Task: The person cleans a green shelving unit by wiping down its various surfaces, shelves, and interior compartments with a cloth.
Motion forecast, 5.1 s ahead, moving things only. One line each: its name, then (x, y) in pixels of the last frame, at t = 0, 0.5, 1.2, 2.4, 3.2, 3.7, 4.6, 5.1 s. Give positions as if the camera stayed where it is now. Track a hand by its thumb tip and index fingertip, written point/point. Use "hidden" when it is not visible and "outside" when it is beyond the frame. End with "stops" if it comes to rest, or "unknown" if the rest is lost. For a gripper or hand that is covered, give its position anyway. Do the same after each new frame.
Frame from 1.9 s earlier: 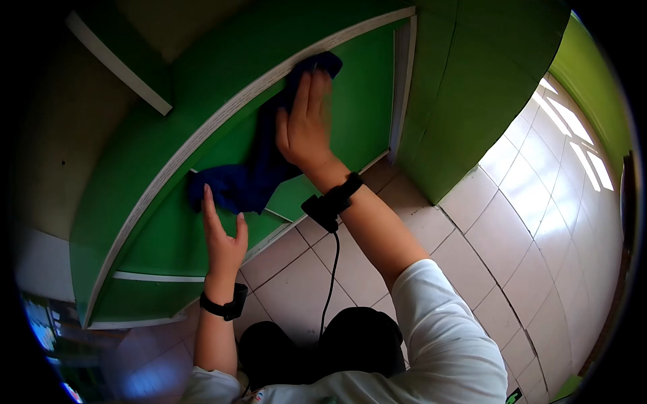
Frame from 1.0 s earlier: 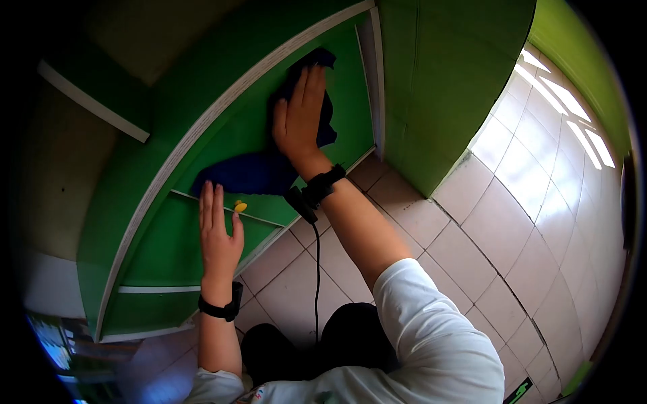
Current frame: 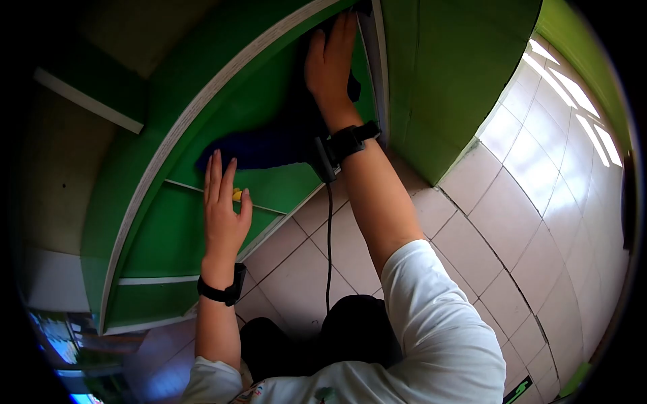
blue cloth: (288, 136) (288, 138) (297, 146) (299, 134) (276, 184) (282, 191) (284, 192) (285, 186)
left hand: (241, 190)/(235, 159) (246, 189)/(239, 157) (251, 193)/(248, 164) (277, 216)/(263, 193) (260, 215)/(250, 193) (242, 216)/(246, 199) (242, 214)/(250, 211) (245, 211)/(255, 205)
right hand: (316, 35)/(342, 12) (318, 39)/(345, 16) (336, 72)/(357, 55) (251, 96)/(273, 61) (334, 150)/(346, 152) (320, 149)/(337, 143) (285, 144)/(301, 117) (332, 149)/(346, 147)

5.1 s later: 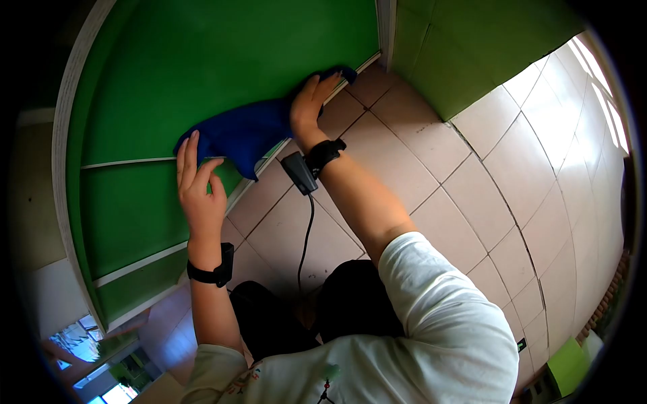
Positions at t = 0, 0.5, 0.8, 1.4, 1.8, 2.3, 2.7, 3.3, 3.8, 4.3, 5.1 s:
blue cloth: (258, 126) (245, 136) (232, 143) (178, 259) (182, 247) (181, 256) (169, 268) (168, 269) (171, 270) (152, 281) (149, 283)
left hand: (206, 171)/(217, 160) (205, 174)/(214, 160) (201, 175)/(202, 153) (161, 279)/(152, 271) (190, 276)/(187, 270) (190, 282)/(188, 279) (160, 283)/(155, 280) (159, 279)/(145, 274) (160, 278)/(145, 274) (162, 280)/(146, 273) (148, 279)/(131, 281)
right hand: (320, 73)/(338, 70) (276, 68)/(310, 47) (235, 108)/(237, 77) (160, 183)/(161, 165) (181, 214)/(167, 216) (177, 224)/(172, 220) (158, 231)/(155, 226) (167, 252)/(160, 251) (173, 250)/(169, 249) (128, 270)/(119, 269) (144, 274)/(126, 269)

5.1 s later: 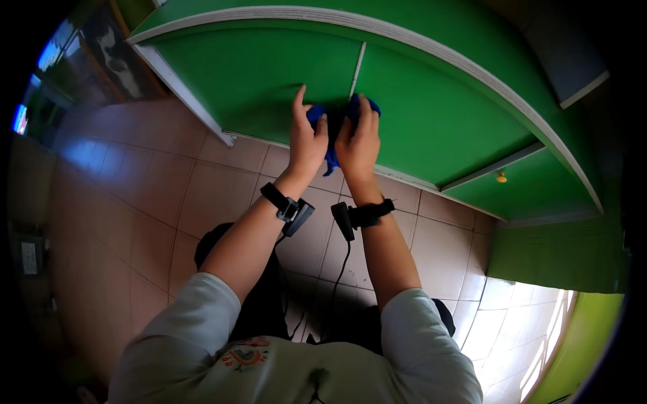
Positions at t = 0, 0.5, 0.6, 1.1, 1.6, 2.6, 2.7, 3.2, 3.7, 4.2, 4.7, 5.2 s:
blue cloth: (333, 126) (342, 143) (346, 146) (328, 140) (292, 123) (346, 139) (340, 134) (267, 117) (253, 114) (151, 85) (147, 108) (147, 89)
green sliding cabinet door without a knob: (265, 81) (245, 80) (250, 79) (245, 87) (240, 78) (219, 85) (210, 80) (160, 69) (136, 89) stops
left hand: (326, 119)/(307, 89) (318, 119)/(281, 79) (322, 123)/(288, 81) (284, 104)/(242, 82) (244, 96)/(204, 81) (283, 107)/(241, 93) (279, 101)/(237, 87) (225, 86)/(193, 89) (207, 84)/(184, 86) (139, 95)/(138, 95) (126, 109)/(125, 109) (136, 98)/(135, 96)
right hand: (350, 119)/(364, 94) (366, 121)/(382, 94) (376, 113)/(398, 88) (404, 118)/(417, 104) (391, 121)/(407, 112) (438, 147)/(456, 134) (427, 143)/(447, 128) (340, 118)/(358, 99) (331, 119)/(350, 99) (159, 63)/(155, 53) (151, 63)/(146, 52) (157, 58)/(143, 51)

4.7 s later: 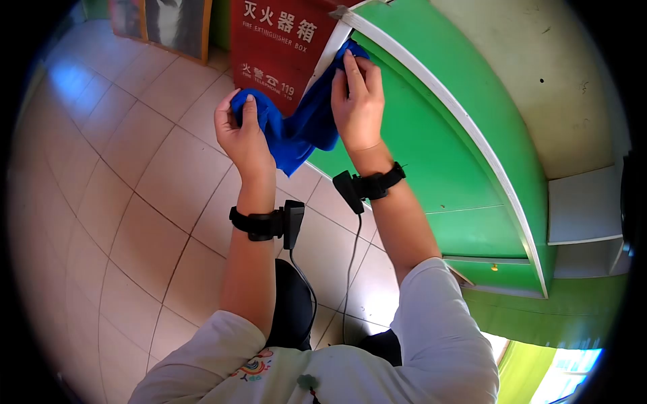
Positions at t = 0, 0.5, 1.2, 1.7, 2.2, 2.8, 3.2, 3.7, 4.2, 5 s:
blue cloth: (300, 126) (346, 120) (369, 130) (379, 139) (375, 144) (312, 102) (311, 108) (317, 115) (315, 132) (471, 219)
left hand: (248, 97)/(238, 92) (278, 93)/(269, 85) (335, 109)/(329, 98) (333, 109)/(327, 98) (318, 102)/(311, 92) (290, 110)/(284, 105) (297, 100)/(292, 90) (299, 93)/(293, 79) (298, 102)/(298, 89) (451, 204)/(464, 186)
right hand: (339, 71)/(347, 53) (406, 113)/(415, 98) (410, 90)/(419, 83) (438, 118)/(447, 116) (448, 125)/(457, 124) (329, 51)/(330, 46) (327, 77)/(328, 71) (345, 95)/(345, 90) (335, 130)/(334, 124) (507, 199)/(523, 185)

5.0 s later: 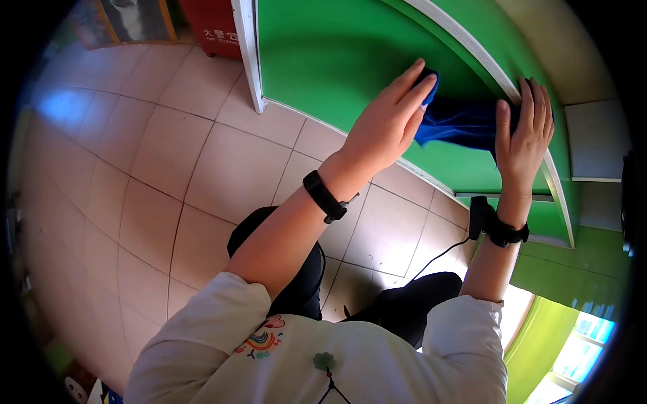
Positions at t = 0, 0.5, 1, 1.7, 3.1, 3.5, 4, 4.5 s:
blue cloth: (460, 123) (498, 174) (481, 170) (449, 34) (487, 73) outside outside outside
left hand: (424, 103)/(436, 77) (453, 160)/(455, 154) (439, 221)/(445, 203) outside (499, 75)/(481, 34) (437, 5)/outside outside outside
right hand: (507, 95)/(524, 75) (537, 157)/(556, 152) (530, 158)/(546, 149) (487, 53)/(503, 52) (528, 109)/(540, 130) outside outside outside

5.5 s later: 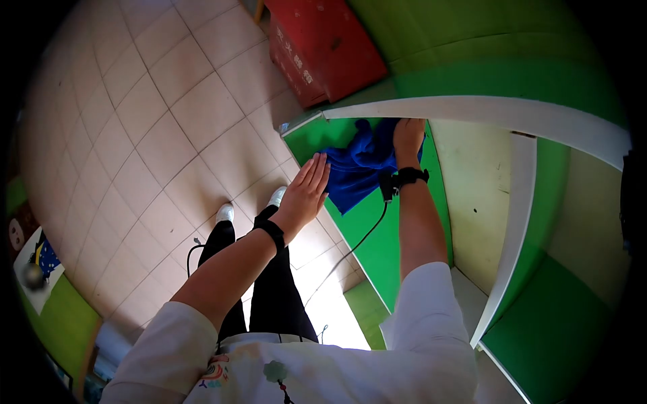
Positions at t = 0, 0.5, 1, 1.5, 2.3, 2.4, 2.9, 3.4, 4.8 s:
blue cloth: (359, 164) (370, 163) (353, 159) (333, 164) (331, 171) (323, 171) (320, 172) (331, 177) (359, 202)
left hand: (326, 192)/(328, 163) (355, 174)/(360, 147) (342, 167)/(339, 133) (320, 175)/(316, 140) (316, 189)/(311, 157) (314, 190)/(308, 160) (312, 192)/(306, 164) (314, 190)/(309, 161) (346, 198)/(356, 170)
right hand: (408, 111)/(414, 100) (405, 112)/(413, 102) (391, 116)/(406, 108) (350, 137)/(358, 118) (341, 138)/(340, 118) (328, 142)/(330, 122) (328, 143)/(332, 121) (342, 139)/(344, 117) (391, 184)/(408, 179)

